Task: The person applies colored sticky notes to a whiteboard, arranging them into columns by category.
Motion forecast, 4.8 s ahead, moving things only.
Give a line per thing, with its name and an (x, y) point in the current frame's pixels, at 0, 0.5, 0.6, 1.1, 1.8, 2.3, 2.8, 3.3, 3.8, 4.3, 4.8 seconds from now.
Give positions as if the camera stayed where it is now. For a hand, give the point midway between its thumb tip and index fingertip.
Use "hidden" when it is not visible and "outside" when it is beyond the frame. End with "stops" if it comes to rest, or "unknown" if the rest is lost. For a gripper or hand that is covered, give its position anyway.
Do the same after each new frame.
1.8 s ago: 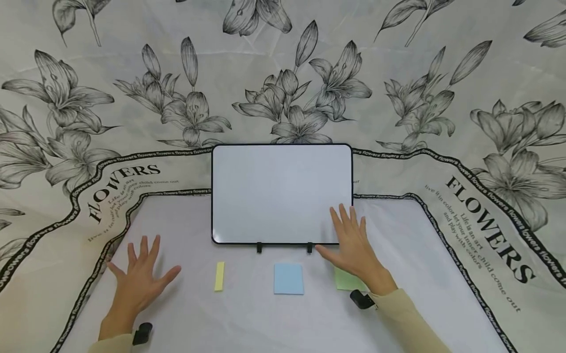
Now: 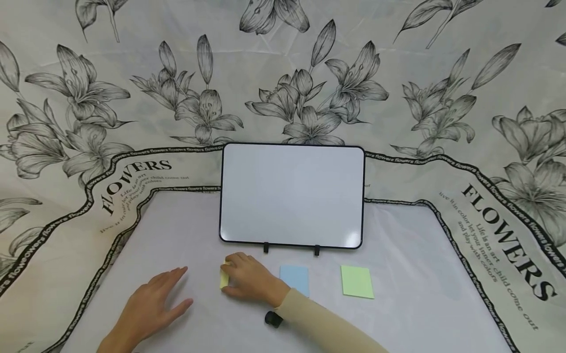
narrow yellow sticky note: hidden hidden hidden hidden (228, 266) (230, 265) (236, 258) (239, 256) (242, 250) (243, 247) (247, 225)
left hand: (199, 283) (210, 282) (211, 283) (220, 279) (233, 278) stops
right hand: (232, 277) (232, 278) (232, 279) (237, 273) (240, 263) (241, 260) (250, 252) (253, 247) (256, 240) (256, 237) (261, 220)

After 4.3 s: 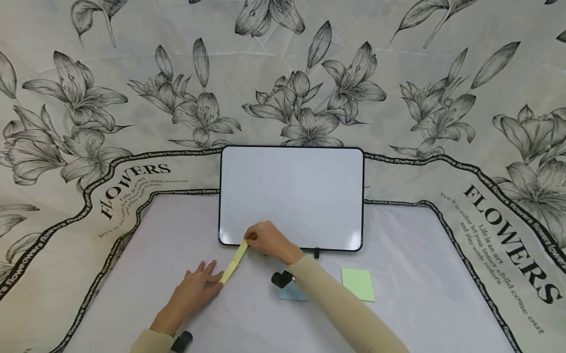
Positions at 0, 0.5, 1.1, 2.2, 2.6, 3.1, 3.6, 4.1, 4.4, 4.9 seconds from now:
narrow yellow sticky note: (241, 250) (246, 228) (248, 201) (245, 154) (241, 149) (238, 150) (237, 152) (237, 155) (238, 157) (240, 162)
right hand: (255, 240) (260, 222) (261, 195) (255, 149) (251, 142) (248, 143) (248, 146) (244, 158) (244, 167) (250, 177)

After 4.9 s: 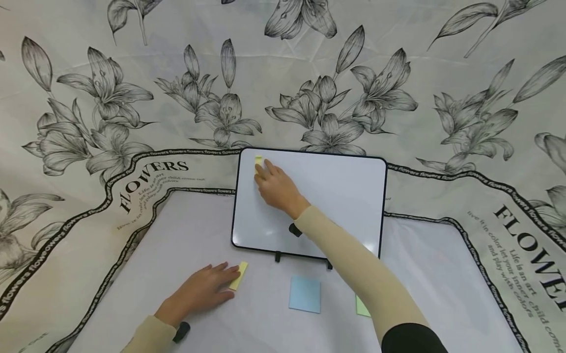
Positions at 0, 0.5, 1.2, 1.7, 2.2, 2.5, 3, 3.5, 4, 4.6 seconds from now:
left hand: (246, 281) (245, 208) (271, 175) (274, 169) (273, 165) (272, 166) (273, 166) (271, 173) (263, 195) (233, 238)
right hand: (267, 180) (269, 186) (266, 197) (268, 202) (268, 203) (267, 204) (267, 203) (268, 204) (274, 208) (274, 228)

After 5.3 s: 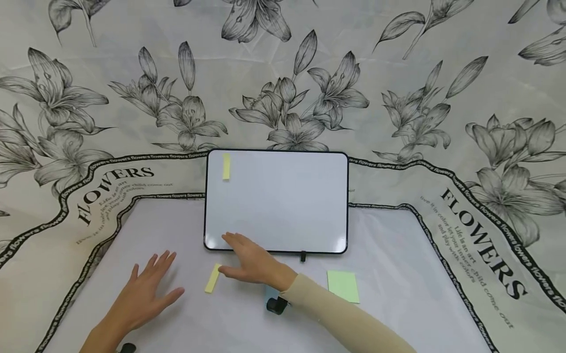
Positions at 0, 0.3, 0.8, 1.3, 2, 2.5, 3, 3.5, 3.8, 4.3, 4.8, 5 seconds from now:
narrow yellow sticky note: hidden hidden hidden hidden hidden hidden (211, 275) (214, 266) stops
left hand: (190, 268) (187, 273) (182, 283) (172, 291) (174, 292) (182, 292) (203, 294) (218, 290) (221, 287) (223, 292) stops
right hand: (231, 251) (223, 264) (218, 277) (220, 280) (220, 281) (221, 278) (224, 272) (225, 260) stops

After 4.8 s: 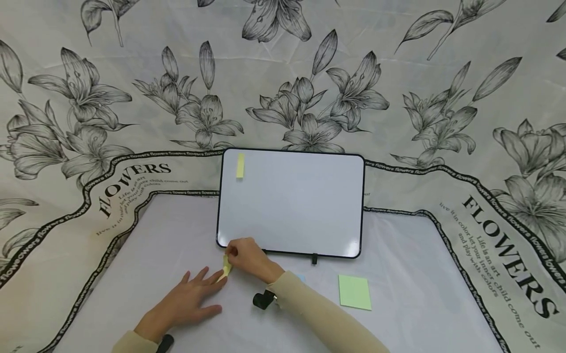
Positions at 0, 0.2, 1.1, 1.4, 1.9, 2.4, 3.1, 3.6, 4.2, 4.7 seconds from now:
narrow yellow sticky note: (226, 261) (226, 261) (232, 248) (236, 223) (239, 195) (238, 180) (238, 176) (234, 186) stops
right hand: (237, 255) (237, 254) (244, 238) (248, 217) (250, 190) (248, 175) (249, 173) (243, 184) (246, 195) (247, 195)

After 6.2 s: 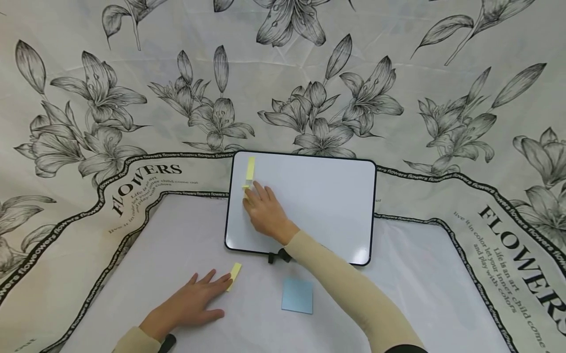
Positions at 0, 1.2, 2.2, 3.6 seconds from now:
left hand: (238, 295) (252, 199) (257, 192) (260, 193)
right hand: (257, 204) (254, 214) (254, 215) (257, 219)

